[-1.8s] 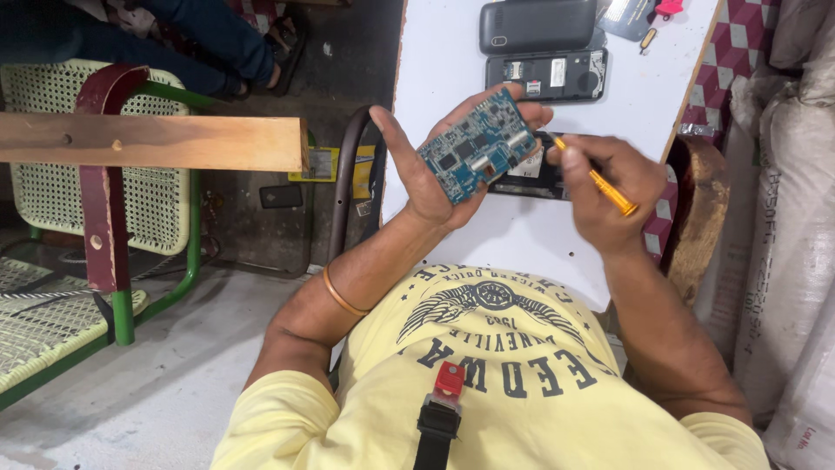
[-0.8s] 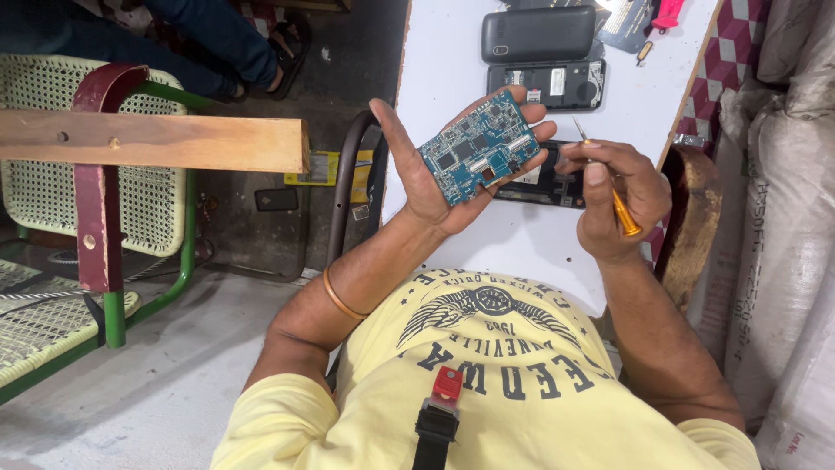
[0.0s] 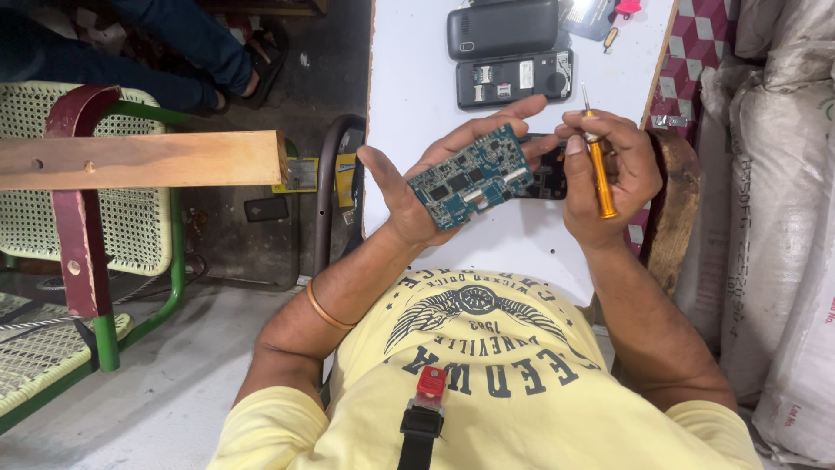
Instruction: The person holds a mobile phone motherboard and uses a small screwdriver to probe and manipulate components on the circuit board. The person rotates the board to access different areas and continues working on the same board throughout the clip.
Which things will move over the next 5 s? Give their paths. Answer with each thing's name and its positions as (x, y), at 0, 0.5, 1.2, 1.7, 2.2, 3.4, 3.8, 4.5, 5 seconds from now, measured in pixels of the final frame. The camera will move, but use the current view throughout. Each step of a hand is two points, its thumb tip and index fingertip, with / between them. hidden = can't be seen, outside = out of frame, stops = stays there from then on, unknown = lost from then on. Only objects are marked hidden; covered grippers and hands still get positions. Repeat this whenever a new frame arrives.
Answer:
blue circuit board: (471, 176) (472, 173) (460, 155) (484, 177) (462, 157) (461, 151) (462, 154) (459, 161) (486, 181)
small orange screwdriver: (598, 163) (611, 160) (587, 171) (627, 180) (627, 174) (556, 191) (578, 172) (588, 180) (573, 175)
left hand: (353, 153)/(509, 128) (352, 149)/(513, 126) (343, 121)/(498, 90) (368, 137)/(528, 134) (352, 121)/(498, 105) (358, 124)/(492, 97) (359, 122)/(493, 101) (357, 126)/(494, 107) (425, 215)/(516, 128)
right hand: (577, 141)/(586, 123) (588, 133)/(602, 118) (558, 151)/(576, 132) (585, 126)/(610, 136) (624, 133)/(613, 140) (526, 175)/(528, 160) (552, 152)/(553, 144) (556, 168)/(566, 154) (544, 161)/(549, 142)

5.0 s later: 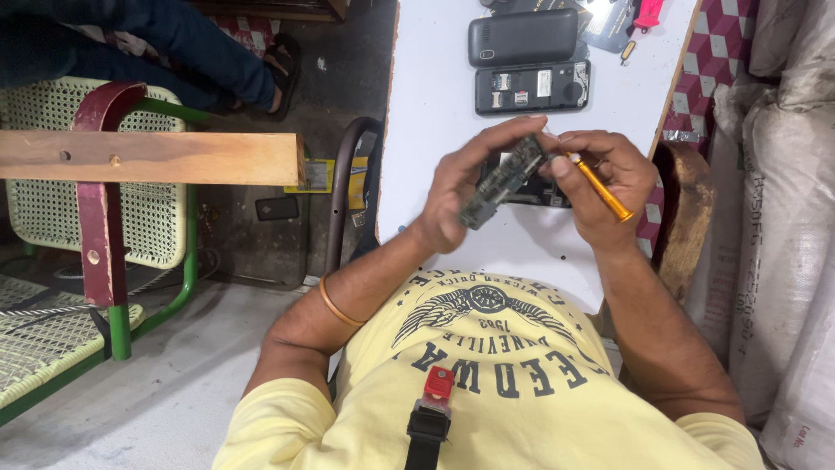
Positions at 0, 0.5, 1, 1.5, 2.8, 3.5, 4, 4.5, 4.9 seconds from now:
blue circuit board: (504, 180) (529, 207) (531, 206) (465, 138) (474, 143) (469, 142) (478, 154) stops
small orange screwdriver: (590, 178) (598, 179) (602, 182) (591, 185) (553, 202) (592, 196) (568, 211) (556, 211) (607, 184)
left hand: (443, 212)/(535, 129) (530, 321)/(570, 171) (537, 314)/(569, 166) (357, 115)/(482, 73) (373, 114)/(504, 87) (361, 115)/(496, 79) (370, 142)/(512, 98) (369, 142)/(505, 93) (363, 144)/(502, 93)
right hand: (561, 163)/(567, 144) (564, 177)/(573, 151) (564, 171)/(571, 148) (560, 164)/(566, 145) (524, 180)/(536, 169) (567, 176)/(579, 166) (541, 192)/(550, 180) (535, 190)/(543, 181) (587, 161)/(590, 147)

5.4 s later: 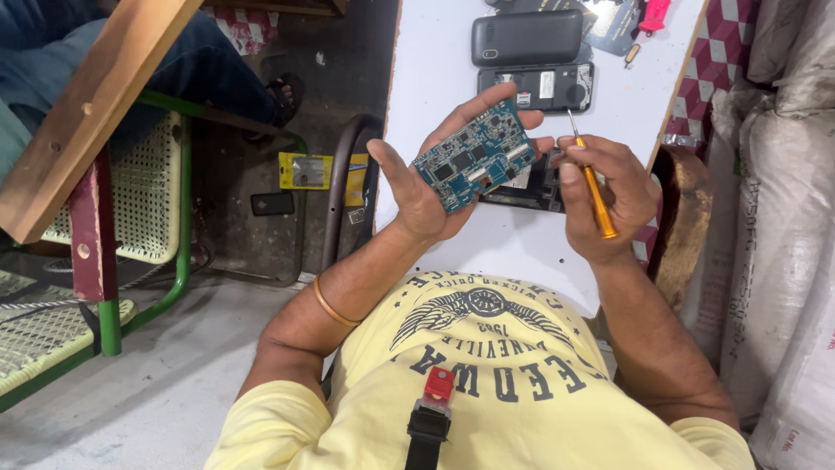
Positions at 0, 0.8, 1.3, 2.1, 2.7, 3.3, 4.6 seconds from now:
blue circuit board: (475, 155) (492, 171) (498, 174) (470, 143) (493, 147) (556, 156) (539, 145)
small orange screwdriver: (592, 185) (615, 171) (588, 191) (586, 190) (578, 191) (625, 184) (621, 181)
left hand: (364, 152)/(503, 98) (379, 139)/(533, 115) (534, 242)/(527, 123) (362, 119)/(504, 89) (423, 104)/(518, 88) (519, 161)/(525, 107) (531, 171)/(513, 97)
right hand: (569, 163)/(571, 148) (585, 142)/(603, 135) (557, 169)/(567, 160) (555, 170)/(563, 160) (538, 175)/(559, 153) (603, 147)/(592, 142) (595, 145)/(586, 152)

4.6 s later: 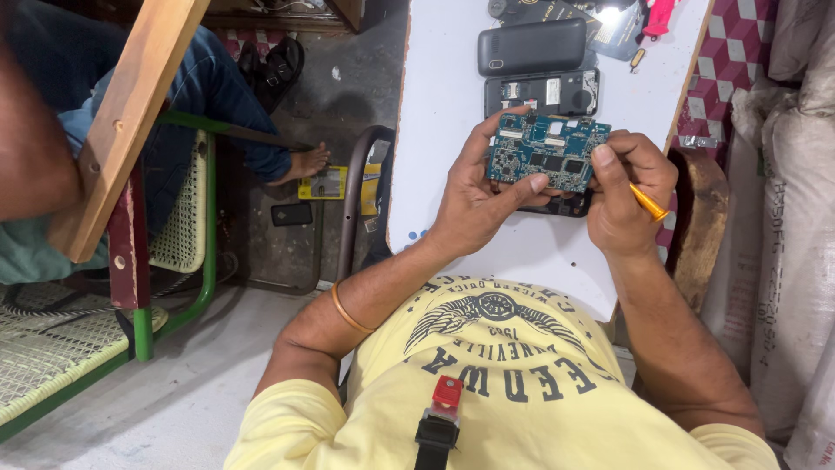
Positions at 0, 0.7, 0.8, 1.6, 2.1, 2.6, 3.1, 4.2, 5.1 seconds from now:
blue circuit board: (548, 153) (545, 162) (544, 169) (539, 167) (532, 173) (524, 183) (524, 180) (544, 158) (529, 152)
small orange screwdriver: (630, 187) (612, 192) (608, 197) (594, 202) (602, 193) (587, 199) (596, 194) (608, 193) (573, 218)
left hand: (540, 178)/(521, 108) (534, 179)/(531, 147) (533, 180)/(529, 155) (500, 149)/(507, 153) (501, 142)/(516, 143) (526, 157)/(528, 154) (521, 145)/(530, 134) (512, 159)/(519, 129) (487, 154)/(517, 98)
right hand: (603, 152)/(595, 159) (581, 173)/(587, 160) (572, 180)/(585, 167) (553, 182)/(572, 172) (568, 176)/(571, 165) (550, 185)/(554, 177) (560, 179)/(557, 169) (567, 176)/(580, 164) (547, 189)/(542, 193)

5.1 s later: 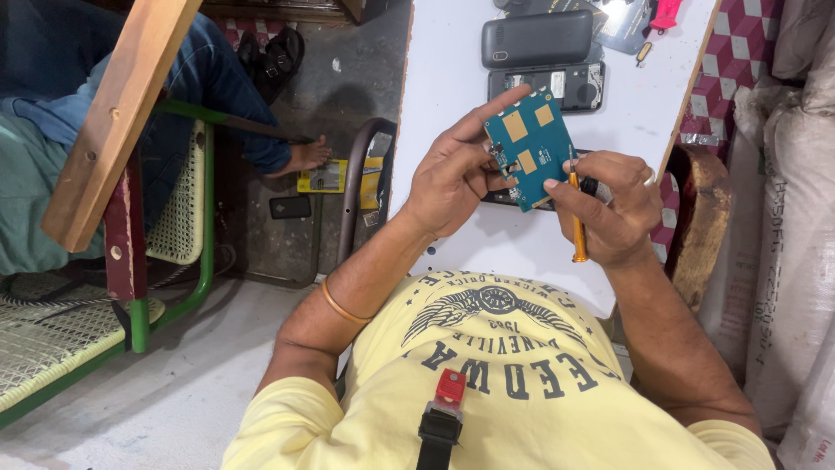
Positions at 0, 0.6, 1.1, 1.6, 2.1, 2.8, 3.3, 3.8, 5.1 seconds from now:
blue circuit board: (532, 146) (546, 150) (544, 153) (550, 146) (537, 128) (527, 139) (533, 155) (534, 168) (524, 181)
small orange screwdriver: (577, 213) (608, 195) (606, 190) (617, 182) (625, 181) (627, 189) (605, 190) (614, 193) (598, 195)
left hand: (490, 148)/(521, 91) (501, 134)/(496, 134) (502, 135)/(495, 139) (505, 142)/(499, 137) (486, 124)/(487, 123) (476, 124)/(480, 125) (488, 134)/(489, 137) (486, 226)/(487, 110) (512, 236)/(492, 141)
right hand: (550, 183)/(546, 188) (564, 176)/(572, 165) (568, 174)/(574, 165) (583, 161)/(581, 151) (593, 158)/(588, 144) (558, 194)/(591, 129) (532, 208)/(581, 128) (543, 215)/(581, 138) (529, 222)/(566, 147)

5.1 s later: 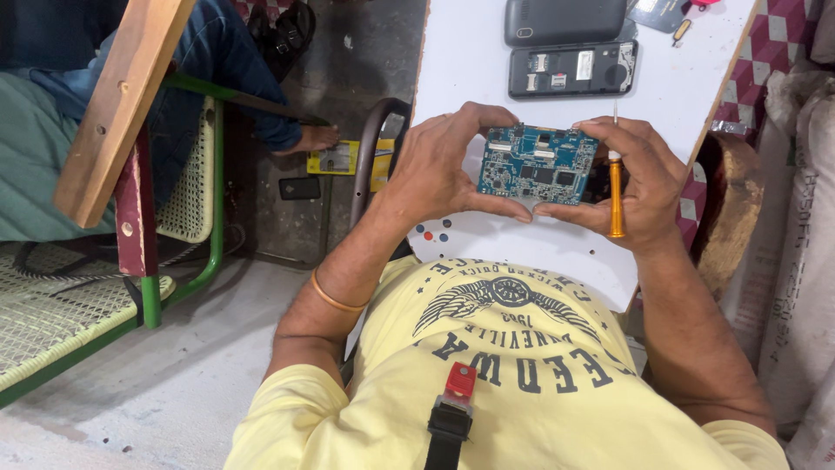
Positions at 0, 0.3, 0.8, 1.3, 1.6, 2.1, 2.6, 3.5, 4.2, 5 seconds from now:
blue circuit board: (538, 164) (536, 170) (544, 158) (551, 149) (552, 147) (544, 155) (537, 156) (531, 157) (537, 161) (550, 186)
small orange screwdriver: (616, 181) (614, 188) (622, 187) (627, 180) (627, 177) (624, 179) (616, 190) (607, 198) (613, 194) (624, 176)
left hand: (522, 223)/(505, 121) (514, 248)/(506, 73) (525, 248)/(501, 56) (532, 247)/(516, 65) (550, 224)/(525, 64) (544, 228)/(531, 80) (530, 213)/(522, 61) (520, 224)/(525, 66) (529, 220)/(535, 126) (537, 243)/(553, 151)
right hand: (540, 209)/(584, 129) (538, 213)/(581, 137) (540, 204)/(601, 130) (541, 196)/(609, 124) (542, 192)/(610, 119) (545, 198)/(600, 122) (548, 198)/(591, 128) (541, 203)/(583, 137) (544, 218)/(591, 136) (536, 254)/(638, 106)

